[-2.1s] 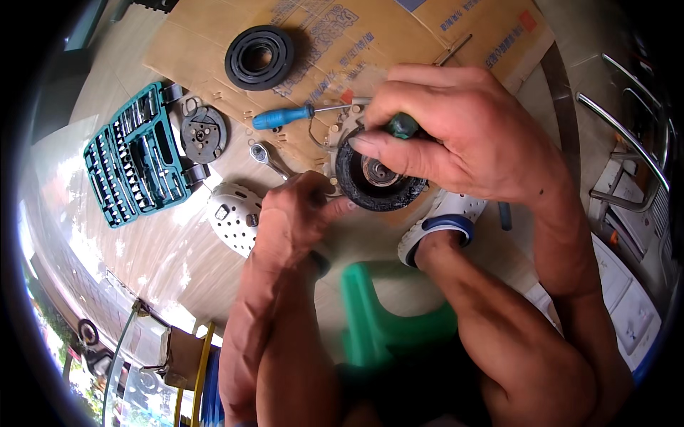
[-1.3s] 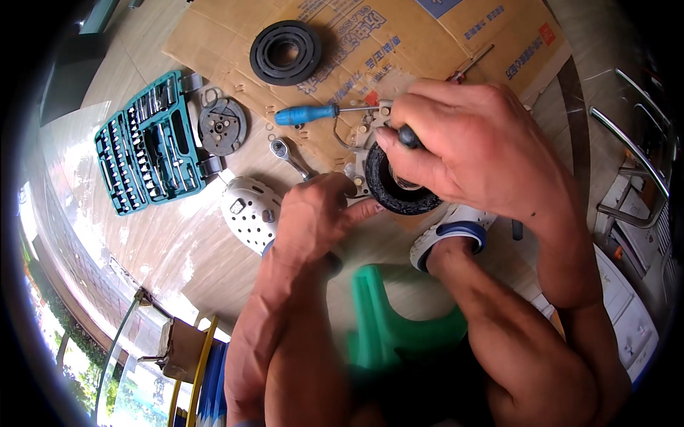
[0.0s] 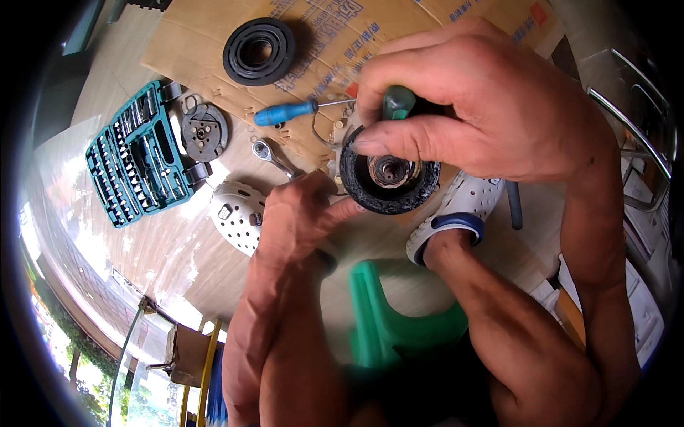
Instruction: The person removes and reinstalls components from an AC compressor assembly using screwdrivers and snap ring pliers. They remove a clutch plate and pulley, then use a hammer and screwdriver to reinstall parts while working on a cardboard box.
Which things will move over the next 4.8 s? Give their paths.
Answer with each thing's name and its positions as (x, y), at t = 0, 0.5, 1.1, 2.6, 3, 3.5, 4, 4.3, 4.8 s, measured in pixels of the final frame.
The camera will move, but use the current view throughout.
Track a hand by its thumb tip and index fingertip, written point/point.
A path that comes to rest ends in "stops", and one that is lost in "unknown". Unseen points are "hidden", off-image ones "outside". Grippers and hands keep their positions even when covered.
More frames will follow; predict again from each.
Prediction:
small green-handled screwdriver: (397, 105) (377, 135) (309, 147) (480, 115) (481, 112) (478, 98) (476, 83) stops
left hand: (368, 204)/(331, 194) (362, 206)/(330, 196) (370, 203)/(334, 193) (374, 204)/(338, 179) (375, 203)/(338, 180) (376, 203)/(336, 179) (377, 204)/(337, 180) (375, 205)/(338, 180) (275, 70)/(208, 33)
right hand: (381, 156)/(381, 116) (371, 169)/(378, 130) (325, 173)/(338, 135) (460, 95)/(474, 110) (462, 95)/(475, 109) (463, 78)/(476, 94) (468, 57)/(477, 77) (462, 53)/(473, 73) (478, 56)/(476, 72)

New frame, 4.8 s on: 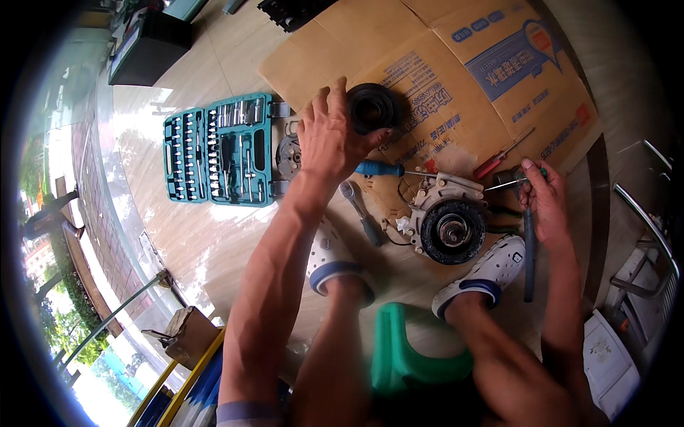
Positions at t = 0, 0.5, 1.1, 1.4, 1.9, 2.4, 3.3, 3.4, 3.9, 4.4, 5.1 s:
small green-handled screwdriver: (520, 179) (526, 177) (515, 136) (491, 136) stops
black clutch pulley: (373, 110) (378, 107) (333, 158) (348, 223) (378, 235) (393, 246) (401, 254) (401, 252) (397, 247) (374, 229) (385, 233)
left hand: (383, 132)/(339, 78) (390, 142)/(379, 81) (271, 145)/(372, 126) (302, 182)/(405, 195) (304, 188)/(405, 199) (322, 198)/(389, 204) (345, 219)/(407, 202) (332, 216)/(405, 202) (337, 203)/(393, 197) (311, 193)/(376, 189) (285, 200)/(372, 177)
right hand: (527, 160)/(523, 171) (535, 158)/(530, 169) (520, 131)/(517, 133) (493, 142)/(496, 135) (473, 172)/(473, 150) (428, 281)/(409, 251) (413, 312)/(421, 292) (414, 307)/(419, 288) (420, 291)/(415, 265) (468, 237)/(469, 228) (476, 221)/(472, 214)

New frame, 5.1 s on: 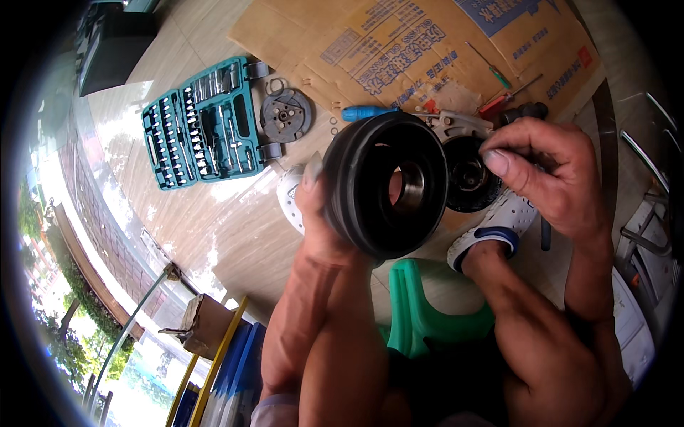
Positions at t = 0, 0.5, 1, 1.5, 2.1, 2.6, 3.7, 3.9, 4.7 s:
black clutch pulley: (386, 185) (313, 40) (331, 42) (330, 49) stops
left hand: (264, 165)/(362, 121) (343, 42)/(290, 23) (357, 62)/(314, 16) (389, 168)/(366, 146) (456, 208)/(443, 167) (378, 189)/(366, 180) (397, 205)/(389, 186) (396, 201)/(387, 181) unknown
right hand: (493, 160)/(486, 152) (533, 135)/(527, 135) (522, 125)/(517, 121) (521, 168)/(520, 161) (492, 196)/(492, 180) (497, 178)/(495, 165) (487, 159)/(489, 143) (488, 157)/(488, 142) (469, 163)/(473, 143)

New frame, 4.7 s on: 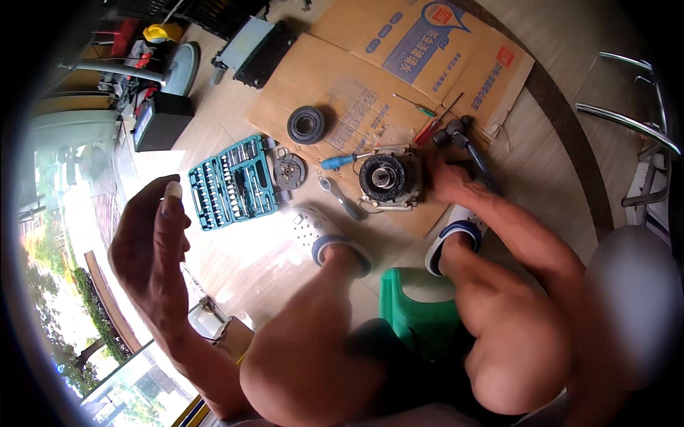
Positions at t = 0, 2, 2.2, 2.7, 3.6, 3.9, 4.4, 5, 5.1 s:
left hand: (170, 195)/(168, 179) (377, 404)/(362, 399) outside (418, 325)/(421, 304) (430, 286)/(422, 288) (427, 306)/(422, 308) (431, 304)/(430, 304) stops

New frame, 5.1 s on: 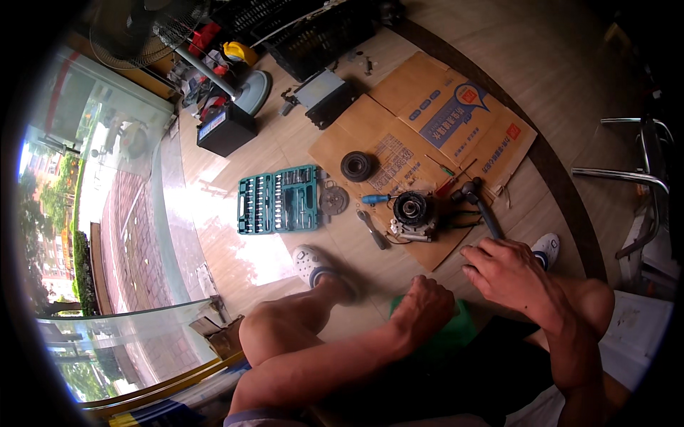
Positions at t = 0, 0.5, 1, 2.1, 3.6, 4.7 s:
right hand: (468, 271)/(468, 255) (473, 254)/(489, 238) (502, 241)/(526, 262) (494, 256)/(522, 273) (470, 287)/(498, 277) (474, 280)/(494, 277)

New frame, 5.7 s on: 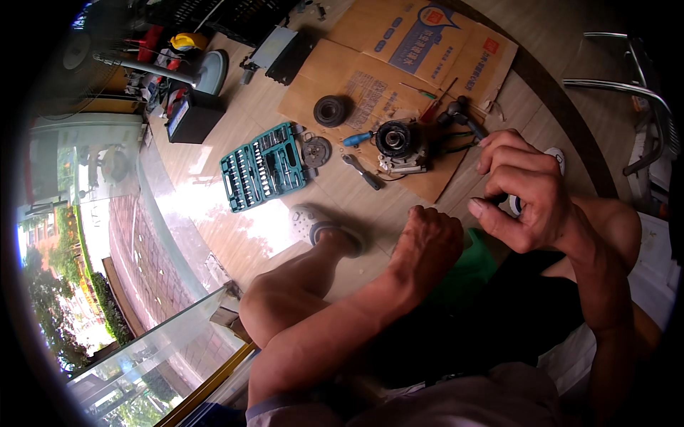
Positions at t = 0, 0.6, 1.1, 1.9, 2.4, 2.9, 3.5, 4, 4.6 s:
left hand: (439, 239)/(439, 237) (438, 241)/(438, 237) (437, 241)/(438, 238) (437, 241)/(438, 236) (437, 241)/(439, 237) (435, 242)/(439, 236) (438, 240)/(440, 233) (432, 233)/(435, 230) (466, 238)/(467, 222)

